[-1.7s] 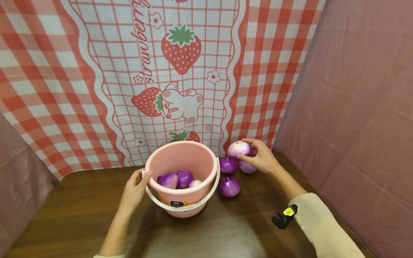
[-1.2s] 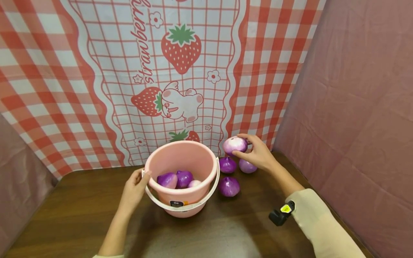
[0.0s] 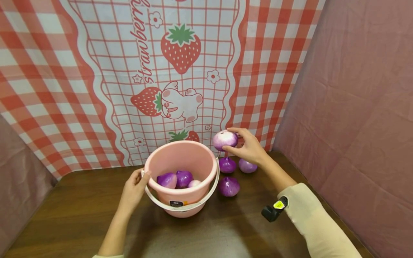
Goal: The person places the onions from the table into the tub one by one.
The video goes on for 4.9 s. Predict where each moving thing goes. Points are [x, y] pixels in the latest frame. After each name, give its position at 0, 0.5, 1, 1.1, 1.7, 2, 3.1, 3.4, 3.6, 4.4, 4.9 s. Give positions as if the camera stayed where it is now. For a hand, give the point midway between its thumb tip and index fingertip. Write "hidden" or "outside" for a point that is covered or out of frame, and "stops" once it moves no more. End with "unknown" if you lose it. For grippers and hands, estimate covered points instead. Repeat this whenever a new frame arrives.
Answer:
purple and white onion: [225, 141] [221, 140] [218, 140] [216, 140] [212, 141] [210, 141] [202, 146] [200, 146] [198, 147] [191, 149] [186, 151]
right hand: [229, 139] [226, 139] [222, 139] [221, 139] [217, 139] [215, 139] [206, 144] [204, 144] [202, 145] [195, 147] [190, 149]

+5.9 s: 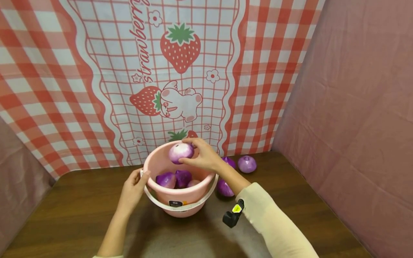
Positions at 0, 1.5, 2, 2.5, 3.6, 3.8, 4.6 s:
purple and white onion: [181, 153] [193, 170] stops
right hand: [185, 151] [188, 151] [193, 147] [203, 145] [220, 152] [223, 155] [230, 167]

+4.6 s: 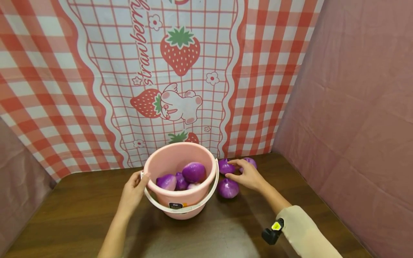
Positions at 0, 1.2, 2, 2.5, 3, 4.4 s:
dark purple onion: [228, 188] [228, 188] [228, 188] [228, 188] [231, 184] [237, 170]
right hand: [230, 168] [232, 180] [231, 183] [231, 185] [233, 181] [240, 166]

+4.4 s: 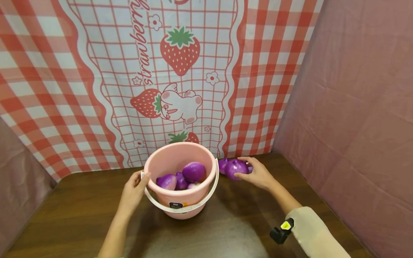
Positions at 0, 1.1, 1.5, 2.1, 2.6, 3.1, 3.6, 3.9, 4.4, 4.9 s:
dark purple onion: [237, 170] [233, 158] [231, 154] [229, 149] [228, 148] [225, 147] [221, 146] [219, 146] [215, 146] [212, 147]
right hand: [239, 166] [236, 155] [235, 151] [233, 147] [231, 145] [228, 144] [225, 143] [223, 143] [219, 143] [216, 144]

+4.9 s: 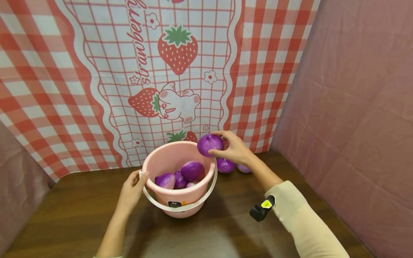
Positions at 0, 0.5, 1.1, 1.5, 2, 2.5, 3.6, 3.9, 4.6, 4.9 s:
dark purple onion: [210, 145] [205, 146] [198, 148] [194, 150] [187, 153] [182, 155] [175, 161] [174, 162] [186, 185] [186, 185]
right hand: [214, 143] [209, 144] [202, 146] [198, 148] [191, 151] [186, 153] [177, 157] [177, 158] [182, 155] [189, 152]

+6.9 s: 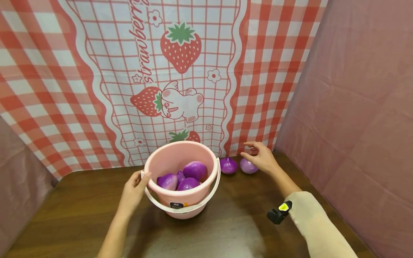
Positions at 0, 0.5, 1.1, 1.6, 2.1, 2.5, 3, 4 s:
light purple onion: [248, 166] [248, 166] [248, 164] [248, 164] [247, 164] [247, 164] [249, 165] [256, 161]
right hand: [246, 149] [254, 155] [254, 159] [252, 162] [251, 163] [252, 164] [254, 165] [260, 159]

